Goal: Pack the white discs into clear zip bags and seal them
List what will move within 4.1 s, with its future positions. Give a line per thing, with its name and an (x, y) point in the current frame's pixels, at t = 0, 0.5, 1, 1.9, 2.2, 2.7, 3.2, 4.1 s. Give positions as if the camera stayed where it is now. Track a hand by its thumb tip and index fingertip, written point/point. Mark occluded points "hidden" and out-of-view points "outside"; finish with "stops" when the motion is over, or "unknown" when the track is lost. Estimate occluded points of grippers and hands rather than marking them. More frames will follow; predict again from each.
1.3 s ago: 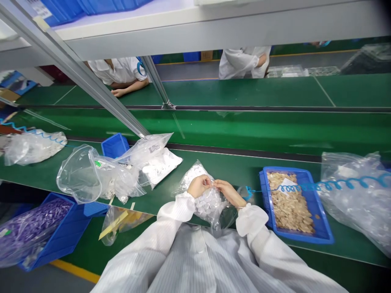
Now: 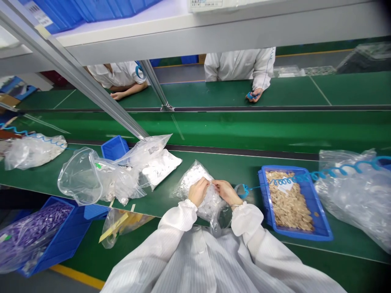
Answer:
strip of beige tape: hidden hidden hidden (205, 191) (200, 195) (199, 200) (195, 206) (181, 214)
left hand: (207, 184)/(210, 187) (206, 184)/(209, 186) (207, 186)/(206, 189) (206, 183)/(206, 190) (201, 190)/(200, 196) (197, 199)/(196, 206) (193, 209)/(190, 217) (180, 217)/(179, 221)
right hand: (211, 179)/(210, 183) (208, 180)/(210, 185) (213, 177)/(215, 183) (212, 176)/(213, 183) (210, 178)/(211, 183) (211, 180)/(211, 184) (215, 177)/(214, 182) (189, 207)/(191, 212)

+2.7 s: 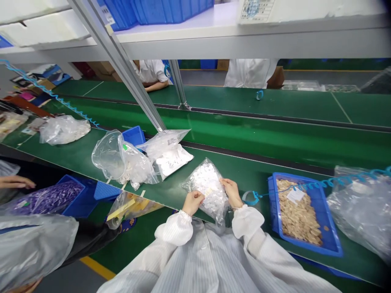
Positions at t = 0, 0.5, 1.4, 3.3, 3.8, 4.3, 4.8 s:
clear zip bag of white discs: (207, 188) (210, 187) (215, 188) (213, 194) (208, 186) stops
clear bag of off-white ring-shaped parts: (123, 161) (123, 161) (123, 161) (131, 159) (125, 165) (110, 164) (116, 160)
flat clear bag of thin white pieces: (164, 142) (164, 142) (164, 142) (164, 142) (164, 142) (160, 148) (172, 157)
strip of beige tape: (207, 194) (204, 198) (195, 199) hidden (143, 193) stops
left hand: (205, 193)/(204, 199) (201, 202)/(197, 208) (191, 204)/(189, 208) (125, 174)/(108, 169) (103, 167)/(108, 168) (128, 178)/(130, 170) (157, 171)/(164, 167)
right hand: (220, 178)/(220, 182) (224, 176)/(223, 181) (199, 197)/(200, 202) (173, 190)/(179, 187) (144, 178)/(152, 180) (127, 138)/(139, 136) (154, 144)/(157, 147)

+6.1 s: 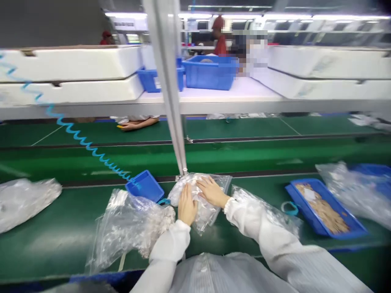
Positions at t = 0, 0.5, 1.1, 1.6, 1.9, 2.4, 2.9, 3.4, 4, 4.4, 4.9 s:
clear zip bag of white discs: (264, 212) (260, 214) (257, 207) (248, 221) (248, 228) (267, 232) (259, 226) (262, 222) (271, 224) stops
flat clear bag of thin white pieces: (199, 195) (231, 179) stops
left hand: (193, 203)/(193, 187) (197, 208)/(196, 199) (286, 234)/(289, 214) (266, 264)/(259, 258) (264, 280)/(259, 289) (297, 270)/(293, 267) (289, 242)/(288, 226) (315, 223)/(315, 217) (316, 207)/(311, 209) (310, 204)/(305, 205) (309, 201)/(305, 202)
right hand: (196, 193)/(193, 184) (296, 223)/(298, 228) (306, 218)/(299, 219) (300, 256)/(294, 239) (307, 254)/(304, 254) (335, 233)/(324, 232) (317, 231)/(313, 231) (322, 239)/(316, 244) (318, 211)/(310, 212) (308, 204)/(304, 207) (310, 203)/(306, 205)

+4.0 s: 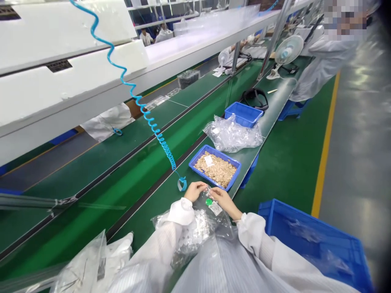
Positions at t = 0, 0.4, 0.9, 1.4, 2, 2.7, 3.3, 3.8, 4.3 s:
clear zip bag of white discs: (194, 228) (191, 229) (191, 228) (191, 227) (189, 224) (193, 220) (186, 216) (189, 217) (185, 214)
left hand: (208, 185)/(208, 187) (205, 185)/(204, 187) (202, 183)/(202, 186) (202, 182)/(201, 185) (191, 175)/(191, 178) (192, 173)/(191, 174) (211, 216)/(205, 199) (207, 223)/(206, 209) (227, 200)/(229, 200)
right hand: (208, 190)/(208, 192) (204, 186)/(205, 189) (203, 186)/(203, 188) (200, 184)/(202, 187) (206, 191)/(208, 194) (229, 210)/(230, 212) (232, 205)/(231, 207) (230, 197)/(228, 199) (225, 202)/(226, 205)

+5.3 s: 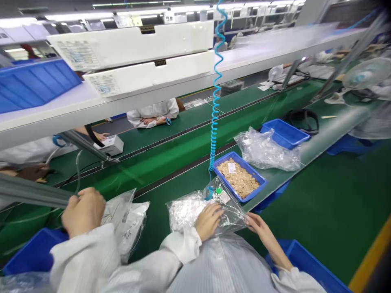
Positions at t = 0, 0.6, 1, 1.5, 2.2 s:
clear zip bag of white discs: (199, 212) (190, 216) (192, 216) (192, 231) (182, 254)
left hand: (219, 219)/(225, 210) (185, 222)/(191, 214) (190, 204)/(178, 199) (175, 221)/(173, 220) (161, 247)/(163, 245)
right hand: (247, 216)/(245, 215) (196, 222)/(194, 221) (201, 235)/(199, 226) unknown

